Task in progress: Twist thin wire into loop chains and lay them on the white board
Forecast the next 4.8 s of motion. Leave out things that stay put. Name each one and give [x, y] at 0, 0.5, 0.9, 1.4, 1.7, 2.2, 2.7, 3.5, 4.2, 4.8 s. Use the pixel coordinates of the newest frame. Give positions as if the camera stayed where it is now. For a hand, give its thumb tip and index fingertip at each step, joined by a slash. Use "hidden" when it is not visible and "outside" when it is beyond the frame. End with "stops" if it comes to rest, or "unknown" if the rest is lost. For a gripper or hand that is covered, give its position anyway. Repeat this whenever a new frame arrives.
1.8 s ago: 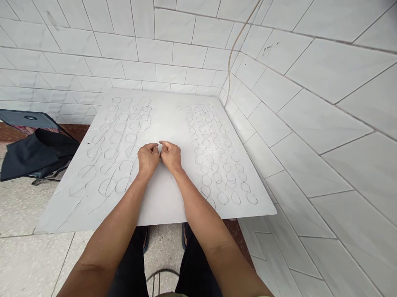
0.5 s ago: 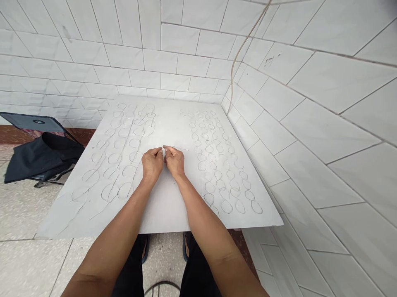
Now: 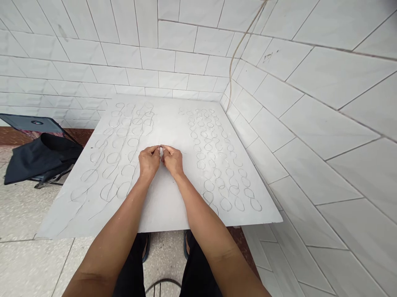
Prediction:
left hand: [159, 149]/[162, 148] [160, 148]/[162, 147] [159, 146]/[161, 148] [159, 145]/[160, 148] [159, 144]/[160, 147] [160, 144]/[160, 146] [154, 142]/[151, 145] [153, 147]/[149, 148] [158, 152]/[151, 154] [160, 149]/[155, 152]
right hand: [164, 149]/[158, 147] [166, 144]/[161, 146] [165, 145]/[165, 149] [163, 147]/[162, 147] [163, 147]/[161, 149] [162, 148]/[161, 151] [159, 146]/[155, 154] [166, 142]/[162, 148] [176, 139]/[174, 152] [171, 144]/[171, 143]

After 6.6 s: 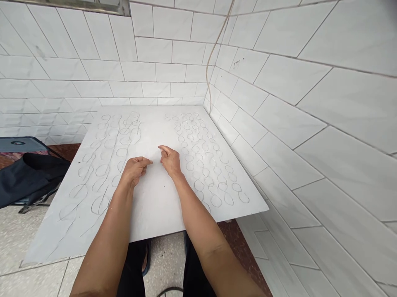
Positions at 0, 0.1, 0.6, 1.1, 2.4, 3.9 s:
thin wire piece: [156, 158] [156, 159] [155, 142] [153, 147] [148, 149] [149, 155]
left hand: [154, 163]/[146, 165] [155, 164]/[147, 166] [149, 155]/[146, 159] [153, 162]/[148, 164] [145, 152]/[147, 151] [143, 156]/[146, 159]
right hand: [163, 151]/[157, 148] [163, 151]/[157, 149] [158, 148]/[156, 153] [160, 153]/[157, 158] [154, 153]/[154, 159] [156, 153]/[155, 160]

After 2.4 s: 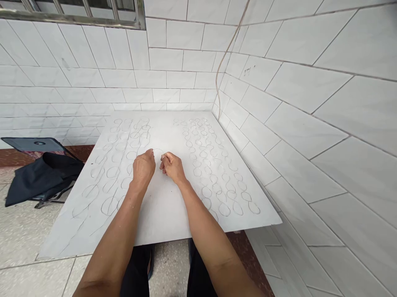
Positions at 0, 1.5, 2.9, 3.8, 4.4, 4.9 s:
thin wire piece: [158, 153] [158, 159] [159, 164] [156, 163] [155, 162] [155, 160]
left hand: [155, 156]/[156, 155] [152, 160]/[155, 162] [154, 159]/[157, 168] [149, 158]/[155, 160] stops
right hand: [163, 157]/[162, 163] [165, 157]/[164, 164] [165, 161]/[163, 165] [160, 165]/[158, 165] stops

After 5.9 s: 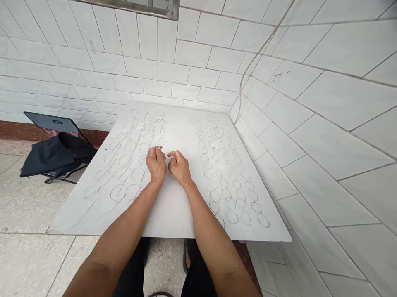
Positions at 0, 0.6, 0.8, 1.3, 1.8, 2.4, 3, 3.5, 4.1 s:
thin wire piece: [166, 153] [167, 152] [171, 150] [172, 151] [169, 153] [171, 146] [170, 157] hidden hidden
left hand: [160, 148]/[163, 150] [157, 147]/[161, 146] [164, 150]/[166, 143] [169, 153]/[172, 151] [166, 156]/[168, 162] [169, 152]/[166, 151] [168, 152]/[167, 157] [170, 151]/[167, 152] [174, 158]/[174, 159]
right hand: [172, 157]/[168, 158] [176, 155]/[171, 155] [179, 154]/[175, 154] [179, 154]/[175, 154] [175, 157]/[170, 156] [178, 153]/[175, 153] [176, 156]/[173, 161] [184, 140]/[183, 142] [189, 132]/[189, 133]

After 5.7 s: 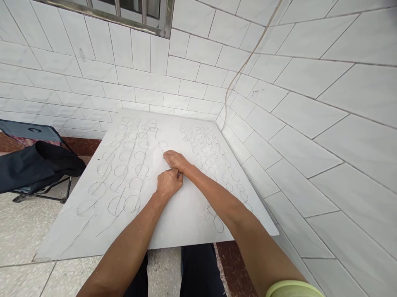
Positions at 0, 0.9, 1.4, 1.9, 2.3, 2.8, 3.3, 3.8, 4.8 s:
thin wire piece: [163, 146] [173, 151] [173, 150] [172, 152] [170, 158] [174, 156] stops
left hand: [179, 175]/[178, 178] [172, 169]/[172, 170] [170, 166]/[168, 163] [169, 164]/[169, 159] [168, 165]/[163, 154] [165, 163]/[166, 155] [166, 158]/[167, 155] [166, 154]/[168, 154] [170, 157]/[169, 156]
right hand: [167, 159]/[165, 161] [175, 156]/[173, 157] [180, 156]/[176, 151] [175, 155]/[175, 155] [177, 163]/[174, 165] [178, 161]/[174, 159] [176, 159]/[175, 156] [178, 157]/[178, 158] [176, 156]/[173, 158]

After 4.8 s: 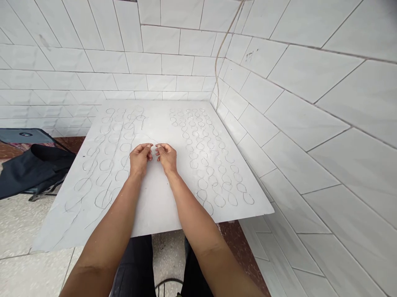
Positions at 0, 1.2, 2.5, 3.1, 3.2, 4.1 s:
left hand: [151, 146]/[152, 146] [151, 146]/[153, 146] [152, 149]/[152, 149] [157, 151]/[155, 155] [156, 149]/[157, 152] [157, 153]/[158, 154]
right hand: [158, 145]/[156, 147] [152, 151]/[151, 153] [158, 146]/[155, 150] [157, 147]/[158, 146] stops

